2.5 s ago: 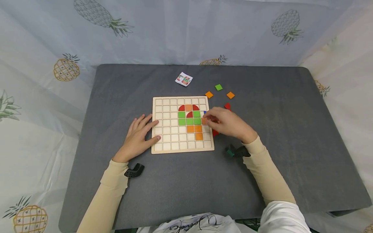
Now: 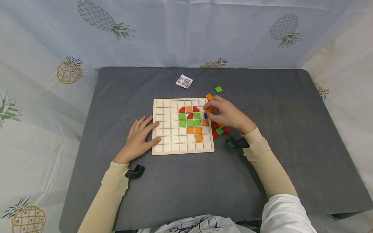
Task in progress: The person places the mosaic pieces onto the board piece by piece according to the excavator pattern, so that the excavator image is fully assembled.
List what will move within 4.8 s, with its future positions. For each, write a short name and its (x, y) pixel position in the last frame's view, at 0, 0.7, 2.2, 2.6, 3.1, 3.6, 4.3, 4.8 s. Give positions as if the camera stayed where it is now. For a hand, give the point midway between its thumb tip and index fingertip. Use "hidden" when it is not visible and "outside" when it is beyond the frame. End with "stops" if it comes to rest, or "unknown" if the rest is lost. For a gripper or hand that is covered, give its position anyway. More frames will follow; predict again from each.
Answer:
orange square tile: (208, 110) (197, 126) (191, 138) stops
red quarter-circle tile: (213, 120) (213, 120) (213, 120) (213, 119) (213, 118) (213, 119) (207, 128) (206, 130)
right hand: (206, 113) (195, 130) (189, 139) (203, 123) (213, 119) (213, 121) (208, 129) (204, 130)

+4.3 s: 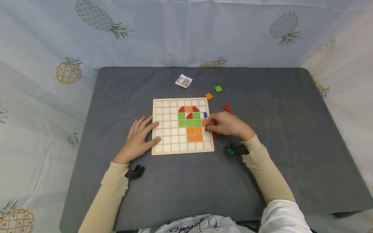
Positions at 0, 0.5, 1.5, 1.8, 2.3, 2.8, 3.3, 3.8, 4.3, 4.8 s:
red quarter-circle tile: (227, 107) (227, 107) (227, 107) (227, 107) (227, 107) (227, 108) (227, 108) (216, 121) (207, 136) (206, 138)
right hand: (208, 129) (204, 129) (208, 123) (218, 111) (229, 105) (229, 106) (229, 109) (216, 125) (210, 136) (208, 137)

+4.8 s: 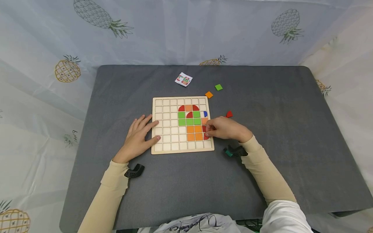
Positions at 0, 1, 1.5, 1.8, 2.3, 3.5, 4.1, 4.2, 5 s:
red quarter-circle tile: (215, 125) (215, 125) (215, 125) (214, 124) (215, 120) (182, 128) stops
right hand: (208, 137) (211, 132) (216, 118) (216, 126) (214, 123) (183, 127) (183, 129) (183, 129) (194, 118)

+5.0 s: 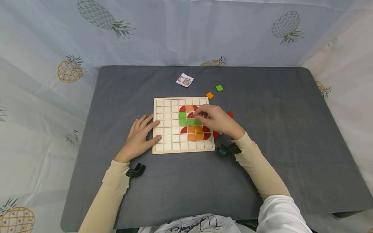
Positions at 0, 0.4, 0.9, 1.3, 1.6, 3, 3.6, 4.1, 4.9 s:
red quarter-circle tile: (230, 114) (230, 114) (230, 114) (230, 115) (229, 115) (188, 130) (183, 139) stops
right hand: (195, 118) (217, 115) (229, 113) (231, 114) (230, 114) (188, 132) (180, 140) (182, 141) (186, 135)

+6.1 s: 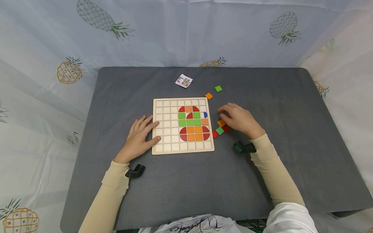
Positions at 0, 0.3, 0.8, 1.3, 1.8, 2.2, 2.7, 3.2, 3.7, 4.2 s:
orange square tile: (221, 123) (221, 123) (220, 123) (219, 120) (220, 111) (209, 105) (189, 105) (178, 108) (172, 115) (173, 117)
right hand: (220, 115) (222, 119) (221, 122) (220, 120) (219, 113) (207, 107) (190, 104) (177, 105) (172, 113) (172, 114)

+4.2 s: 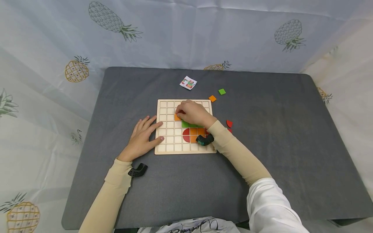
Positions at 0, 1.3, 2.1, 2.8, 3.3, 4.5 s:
green square tile: (222, 91) hidden (222, 91) (214, 88) (191, 93) (170, 117)
right hand: (176, 115) (214, 88) (219, 92) (210, 88) (187, 94) (166, 119)

